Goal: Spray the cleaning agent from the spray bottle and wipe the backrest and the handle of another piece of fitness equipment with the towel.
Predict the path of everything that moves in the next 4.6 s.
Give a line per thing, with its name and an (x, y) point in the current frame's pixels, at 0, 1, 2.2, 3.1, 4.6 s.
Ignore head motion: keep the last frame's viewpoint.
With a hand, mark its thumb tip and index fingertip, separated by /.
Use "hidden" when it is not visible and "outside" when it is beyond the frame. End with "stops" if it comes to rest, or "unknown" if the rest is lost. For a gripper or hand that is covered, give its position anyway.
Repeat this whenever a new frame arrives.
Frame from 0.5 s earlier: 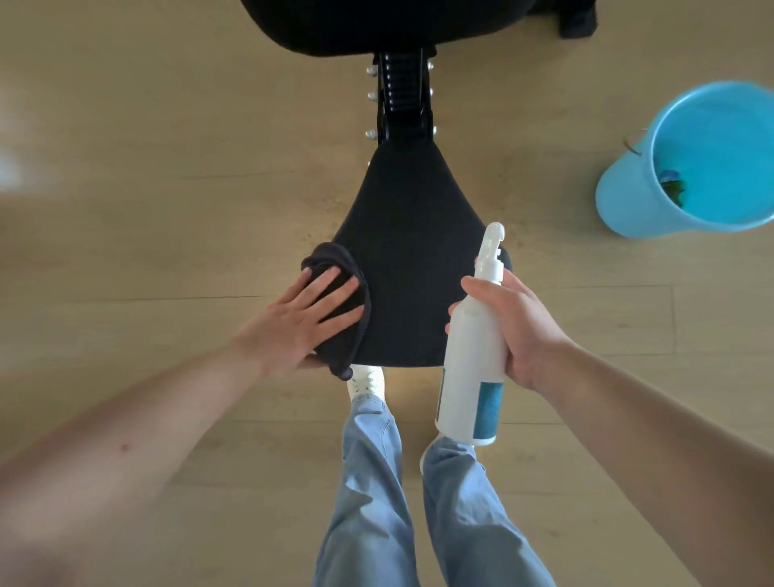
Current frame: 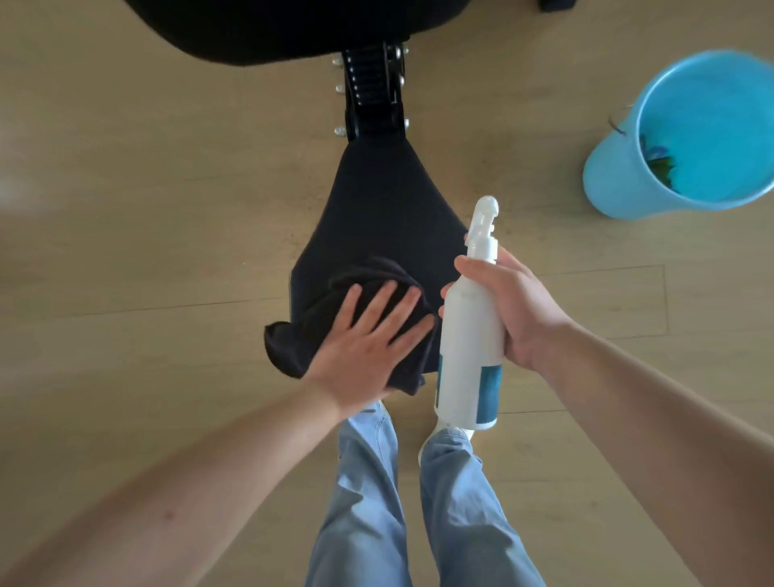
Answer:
dark gray and yellow towel: (351, 324) (454, 304) (382, 167) (389, 327) outside
white spray bottle with teal label: (473, 332) (577, 382) (467, 294) (515, 449) outside
left hand: (408, 378)/(426, 311) (471, 381)/(501, 344) (412, 196)/(399, 155) (429, 363)/(412, 335) outside
right hand: (453, 264)/(457, 261) (536, 299)/(553, 269) (430, 226)/(436, 199) (463, 345)/(483, 295) outside

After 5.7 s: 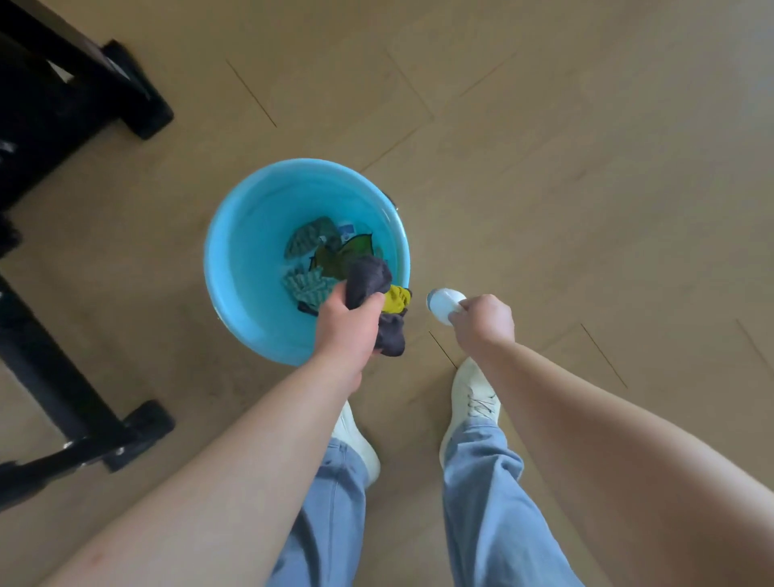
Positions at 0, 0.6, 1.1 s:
dark gray and yellow towel: (376, 303) (363, 279) (196, 248)
white spray bottle with teal label: (446, 306) (435, 315) (409, 336)
left hand: (379, 293)/(374, 283) (358, 264)/(355, 248) (143, 263)/(111, 204)
right hand: (466, 321)/(462, 327) (401, 245)/(391, 244) (296, 201)/(301, 185)

